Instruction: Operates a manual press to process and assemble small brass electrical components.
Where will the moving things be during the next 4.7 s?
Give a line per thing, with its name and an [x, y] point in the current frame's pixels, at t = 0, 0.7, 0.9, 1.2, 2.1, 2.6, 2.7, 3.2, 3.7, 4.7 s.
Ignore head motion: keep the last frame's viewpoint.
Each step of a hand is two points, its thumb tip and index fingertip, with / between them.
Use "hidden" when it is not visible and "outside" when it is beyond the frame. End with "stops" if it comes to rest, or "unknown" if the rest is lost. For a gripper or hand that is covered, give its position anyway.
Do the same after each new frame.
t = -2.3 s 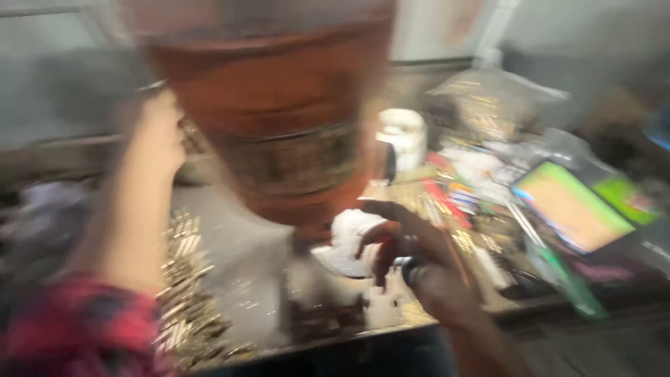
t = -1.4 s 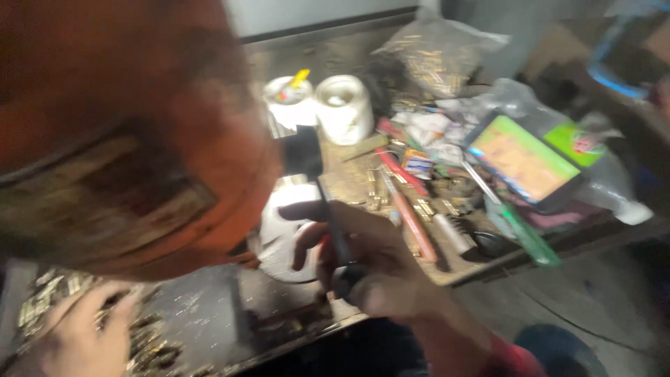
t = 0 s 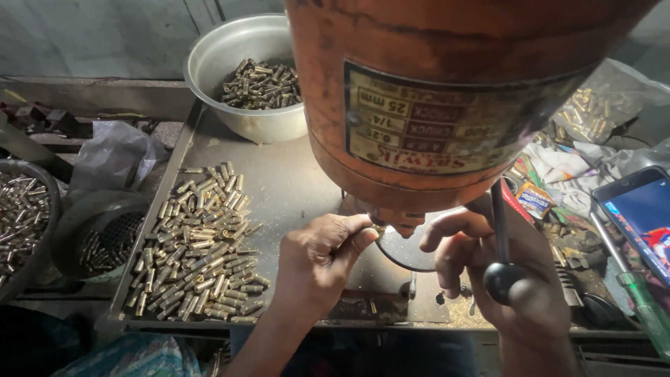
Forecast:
press lever with black ball knob: [506, 283] [496, 280] [508, 282] [509, 280] [501, 284] [468, 262] [462, 256] [499, 277] [494, 280] [470, 265]
small brass pin: [375, 225] [377, 232] [352, 225] hidden hidden hidden hidden hidden hidden hidden
left hand: [374, 235]/[367, 219] [374, 238]/[369, 221] [345, 237]/[345, 223] [247, 205]/[248, 204] [363, 235]/[359, 220] [369, 237]/[363, 221] [369, 237]/[364, 221] [248, 217]/[245, 217] [282, 230]/[285, 219] [367, 240]/[361, 225]
right hand: [530, 278]/[454, 203] [499, 272]/[466, 189] [531, 270]/[462, 252] [535, 271]/[458, 224] [532, 276]/[456, 243] [471, 255]/[467, 179] [469, 251]/[466, 178] [530, 270]/[454, 192] [532, 281]/[452, 195] [472, 259]/[462, 186]

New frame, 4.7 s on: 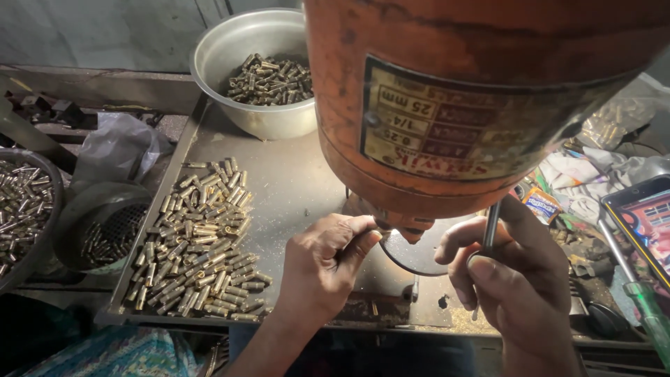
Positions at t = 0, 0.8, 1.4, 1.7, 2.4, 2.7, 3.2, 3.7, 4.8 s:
press lever with black ball knob: [483, 266] [516, 282] [512, 285] [521, 291] [477, 259] [516, 292] [519, 276] [517, 287] [480, 259]
small brass pin: hidden hidden hidden hidden hidden hidden hidden [345, 237] [385, 232]
left hand: [376, 237]/[371, 222] [272, 241]/[272, 235] [312, 253]/[317, 239] [369, 236]/[367, 221] [377, 236]/[371, 223] [375, 240]/[372, 222] [267, 271]/[265, 257] [337, 244]/[336, 238] [378, 238]/[375, 221]
right hand: [485, 259]/[476, 185] [551, 271]/[472, 187] [549, 282]/[466, 195] [532, 267]/[458, 224] [485, 260]/[489, 178] [551, 286]/[468, 194] [537, 264]/[478, 221] [541, 274]/[463, 192] [484, 257]/[476, 180]

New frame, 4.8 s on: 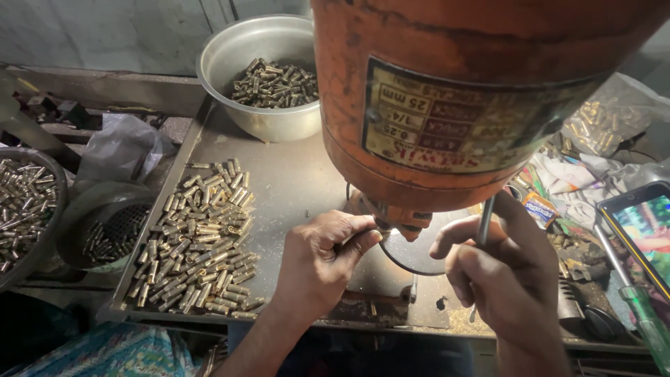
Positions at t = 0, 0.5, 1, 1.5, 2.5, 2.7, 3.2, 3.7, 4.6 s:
press lever with black ball knob: [473, 258] [512, 273] [504, 282] [511, 287] [510, 282] [520, 281] [509, 283] [515, 289] [479, 269]
small brass pin: hidden hidden hidden [378, 227] [352, 222] hidden hidden hidden hidden
left hand: [375, 237]/[373, 220] [286, 247]/[283, 246] [306, 278]/[307, 261] [373, 234]/[369, 220] [339, 229]/[334, 216] [269, 239]/[267, 238] [281, 273]/[271, 263] [369, 235]/[364, 218] [376, 240]/[368, 227]
right hand: [477, 255]/[471, 181] [545, 261]/[469, 184] [542, 277]/[464, 188] [552, 286]/[462, 195] [528, 269]/[471, 188] [547, 255]/[470, 201] [538, 275]/[468, 184] [524, 266]/[462, 197] [482, 263]/[474, 186]

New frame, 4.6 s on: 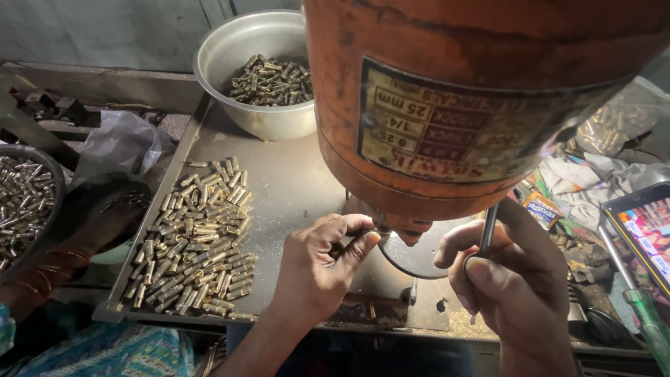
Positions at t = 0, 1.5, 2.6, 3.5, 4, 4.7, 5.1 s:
press lever with black ball knob: [479, 267] [515, 286] [515, 285] [539, 281] [536, 286] [530, 279] [524, 279]
small brass pin: hidden hidden [388, 228] [345, 210] hidden hidden hidden
small brass pin: hidden hidden hidden hidden hidden [335, 227] [384, 220]
left hand: [375, 237]/[367, 224] [284, 276]/[288, 266] [381, 234]/[378, 219] [334, 222]/[332, 213] [253, 255]/[254, 252] [332, 233]/[329, 225] [380, 227]/[376, 212]
right hand: [481, 261]/[475, 183] [561, 284]/[471, 195] [511, 265]/[488, 190] [577, 251]/[483, 206] [533, 265]/[479, 235] [543, 251]/[466, 216] [561, 270]/[458, 221]

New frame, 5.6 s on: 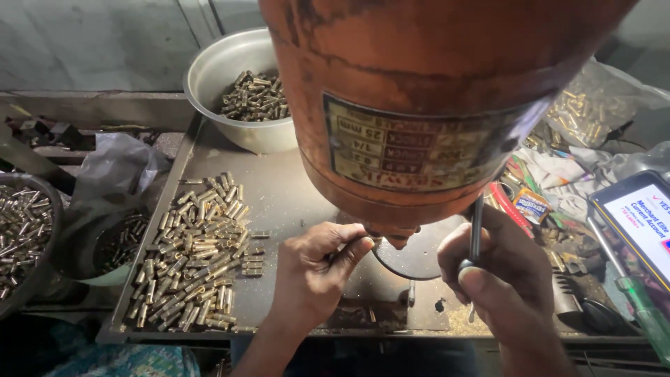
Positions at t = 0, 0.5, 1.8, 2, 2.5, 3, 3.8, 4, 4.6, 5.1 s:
press lever with black ball knob: [470, 274] [514, 295] [516, 285] [501, 286] [487, 286] [461, 273] [489, 288] [502, 293] [520, 271] [553, 257]
small brass pin: hidden hidden [347, 236] [354, 233] [370, 237] [371, 240] hidden hidden hidden hidden
left hand: [369, 243]/[363, 230] [373, 247]/[370, 231] [338, 246]/[338, 229] [349, 240]/[347, 227] [366, 241]/[359, 228] [365, 246]/[359, 232] [254, 272]/[254, 259] [248, 270]/[251, 272] [297, 279]/[290, 262] [278, 277]/[279, 263]
right hand: [477, 275]/[457, 206] [536, 287]/[451, 231] [505, 259]/[429, 221] [502, 257]/[435, 230] [495, 286]/[443, 206] [467, 268]/[454, 197] [507, 288]/[435, 198] [504, 269]/[442, 210] [586, 286]/[453, 188] [640, 273]/[487, 199]

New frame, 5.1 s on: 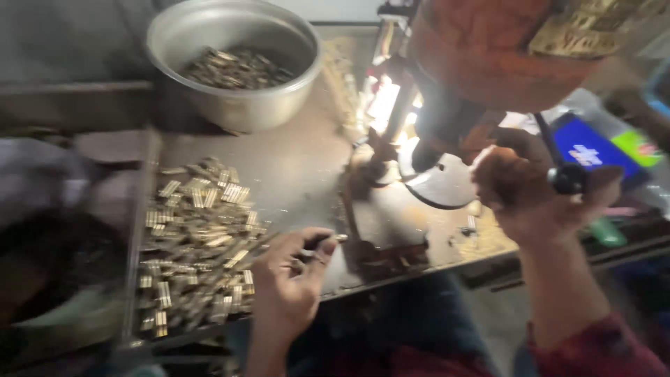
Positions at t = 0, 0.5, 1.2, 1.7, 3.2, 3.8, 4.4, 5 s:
press lever with black ball knob: [568, 179] [522, 187] [503, 200] [498, 210] [513, 211] [510, 216] [513, 213] [538, 211]
small brass pin: [336, 238] [375, 191] [398, 192] [399, 192] hidden hidden hidden hidden
left hand: [331, 243]/[325, 232] [372, 200]/[367, 186] [395, 194]/[383, 190] [397, 197]/[387, 186] [245, 182]/[234, 174] [267, 235]/[259, 224] [278, 233]/[272, 225] [382, 202]/[375, 188]
right hand: [636, 174]/[504, 145] [569, 167]/[458, 141] [510, 201]/[463, 145] [502, 205]/[462, 166] [548, 198]/[459, 152] [546, 204]/[451, 158] [535, 201]/[445, 157] [570, 195]/[479, 137]

